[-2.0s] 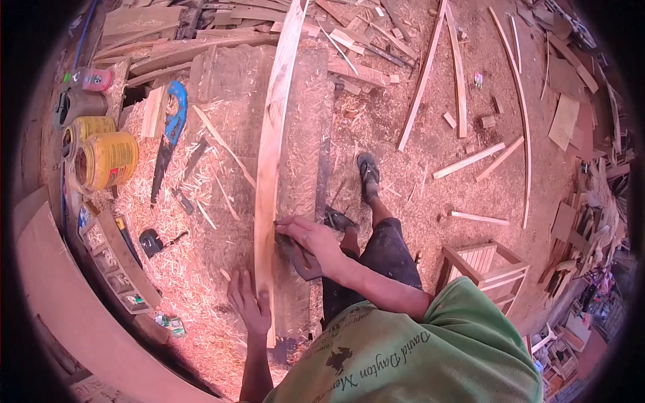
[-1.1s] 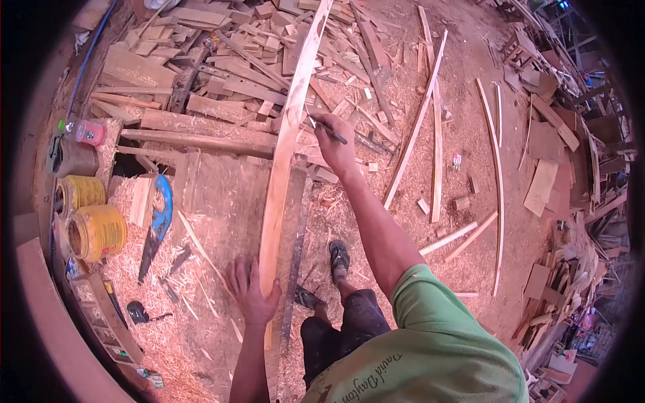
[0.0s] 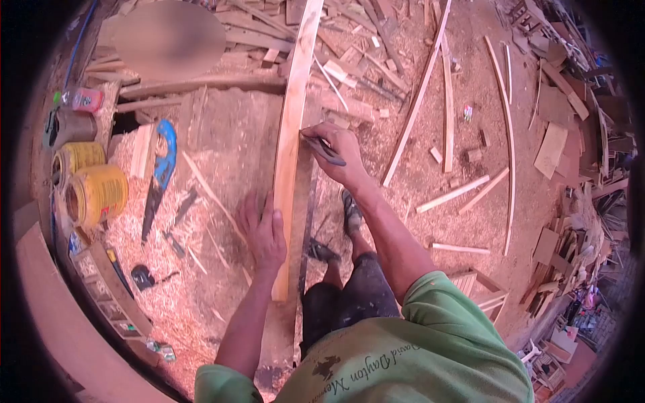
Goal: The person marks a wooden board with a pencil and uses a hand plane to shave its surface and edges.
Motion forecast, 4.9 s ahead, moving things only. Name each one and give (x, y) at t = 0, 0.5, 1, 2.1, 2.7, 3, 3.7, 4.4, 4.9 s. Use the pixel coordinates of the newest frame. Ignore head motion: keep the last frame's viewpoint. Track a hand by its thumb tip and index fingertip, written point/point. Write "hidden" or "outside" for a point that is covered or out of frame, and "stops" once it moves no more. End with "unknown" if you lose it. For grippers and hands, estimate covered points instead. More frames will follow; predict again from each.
long pale wooden board: (291, 126) (288, 154) (290, 142) (289, 136) (285, 176) (288, 163) (291, 127) (287, 163) (286, 175)
flat slotted metal plane blade: (324, 150) (314, 254) (317, 295) (321, 186) (310, 292) (310, 322) (323, 146) (313, 256) (298, 327)
right hand: (310, 140)/(306, 132) (304, 241)/(296, 232) (310, 282)/(301, 274) (309, 173)/(302, 166) (302, 281)/(294, 273) (305, 313)/(296, 308) (310, 136)/(308, 124) (302, 245)/(296, 234) (298, 332)/(290, 321)

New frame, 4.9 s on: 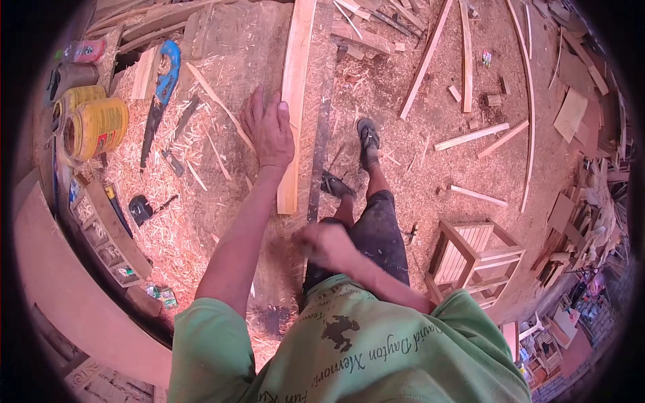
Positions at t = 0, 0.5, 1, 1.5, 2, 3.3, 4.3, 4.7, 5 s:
long pale wooden board: (296, 65) (300, 32) (298, 46) (296, 70) (298, 54) (298, 48) (296, 66) (296, 70) (295, 75)
flat slotted metal plane blade: (307, 249) (339, 43) (326, 62) (314, 228) (341, 112) (338, 91) (328, 91) (315, 199) (312, 234)
right hand: (307, 255)/(298, 241) (325, 47)/(321, 34) (317, 61)/(312, 55) (310, 214)/(300, 203) (327, 103)/(322, 89) (323, 85)/(317, 69) (313, 88)/(311, 80) (312, 184)/(302, 173) (311, 219)/(299, 205)

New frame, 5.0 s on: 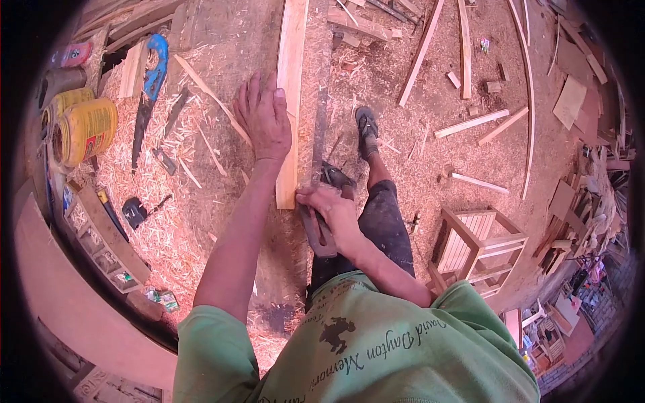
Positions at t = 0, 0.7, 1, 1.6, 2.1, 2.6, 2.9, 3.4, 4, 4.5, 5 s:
long pale wooden board: (290, 60) (291, 57) (290, 68) (290, 66) (316, 18) (392, 25) (443, 24) (471, 55) (513, 35) (475, 22) (489, 28)
flat slotted metal plane blade: (316, 230) (330, 202) (323, 201) (294, 257) (326, 252) (316, 290) hidden hidden hidden hidden hidden
left hand: (280, 92)/(273, 73) (299, 95)/(271, 74) (301, 95)/(272, 73) (305, 101)/(272, 73) (316, 149)/(289, 115) (398, 112)/(370, 104) (436, 59)/(420, 68) (483, 140)/(471, 140) (501, 61)/(495, 59) (429, 127)/(413, 120) (415, 127)/(404, 122)
right hand: (313, 213)/(300, 199) (315, 185)/(307, 168) (313, 182)/(304, 169) (297, 267)/(289, 263) (316, 241)/(309, 245) (417, 226)/(399, 219) (479, 213)/(477, 204) (491, 239)/(491, 233) (505, 130)/(500, 131) (452, 83)/(449, 92) (453, 110)/(452, 108)

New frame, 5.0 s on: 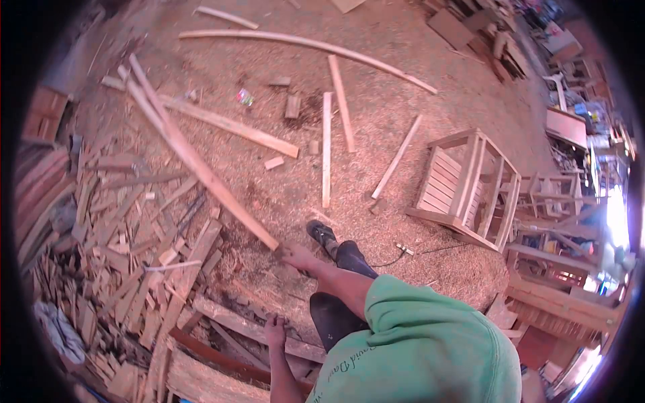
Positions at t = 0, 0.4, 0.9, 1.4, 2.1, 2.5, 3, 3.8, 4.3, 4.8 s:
long pale wooden board: (197, 166) (183, 161) stops
long wooden board with a dark knot: (317, 45) (317, 45) (317, 45) (317, 45) (348, 75) (362, 73) (414, 2) hidden hidden outside
left hand: (281, 318)/(277, 314) (281, 267)/(271, 263) (357, 123)/(346, 124) (404, 77)/(397, 77) (391, 76)/(394, 71) (406, 74)/(406, 71) (462, 29)/(464, 16) unknown
right hand: (280, 261)/(282, 244) (381, 211)/(383, 205) (417, 151)/(413, 155) (410, 76)/(411, 78) (415, 58)/(417, 66) (422, 73)/(423, 75) (543, 76)/(524, 70) unknown

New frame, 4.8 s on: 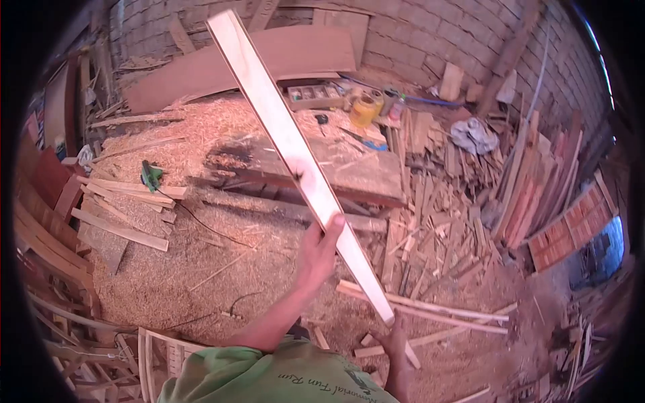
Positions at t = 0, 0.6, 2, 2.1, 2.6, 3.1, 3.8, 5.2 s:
long wooden board with a dark knot: (322, 201) (323, 195) (229, 132) (228, 136) (264, 140) (289, 143) (332, 162) (324, 163)
flat slotted metal plane blade: hidden hidden (289, 152) (289, 152) (289, 152) (291, 161) (290, 158) (360, 173)
left hand: (337, 214)/(340, 225) (328, 202)/(328, 200) (227, 129)/(232, 130) (223, 133)/(228, 135) (222, 142)/(224, 146) (272, 151)/(273, 147) (323, 160)/(330, 151) (325, 169)/(325, 156)
right hand: (375, 331)/(398, 310) (367, 299)/(376, 297) (276, 155)/(284, 157) (273, 153)/(280, 151) (273, 139)/(276, 137) (300, 166)/(304, 157) (294, 165)/(297, 162) (361, 177)/(359, 169)

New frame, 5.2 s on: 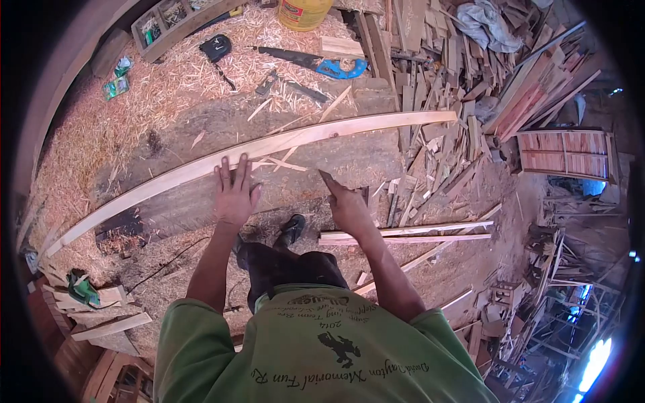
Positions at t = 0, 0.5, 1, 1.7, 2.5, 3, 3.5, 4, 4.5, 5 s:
long wooden board with a dark knot: (252, 149) (262, 146) (260, 148) (210, 165) (210, 165) (210, 165) (212, 166) (224, 160) (182, 170) (200, 166)
flat slotted metal plane blade: (332, 184) (323, 159) (324, 149) (319, 156) (317, 153) (286, 170) (283, 172) (303, 204) (357, 214) (296, 152)
left hand: (258, 186)/(249, 160) (285, 180)/(280, 151) (282, 182)/(276, 157) (272, 182)/(274, 162) (228, 212)/(204, 190) (218, 203)/(200, 183) (200, 199)/(198, 189) (201, 180)/(199, 155) (146, 195)/(140, 170) (250, 152)/(236, 129)
right hand: (335, 200)/(328, 176) (327, 193)/(323, 165) (338, 165)/(324, 150) (327, 173)/(317, 160) (326, 161)/(311, 150) (298, 191)/(283, 169) (288, 184)/(286, 170) (301, 221)/(305, 204) (360, 232)/(360, 213) (304, 189)/(296, 161)

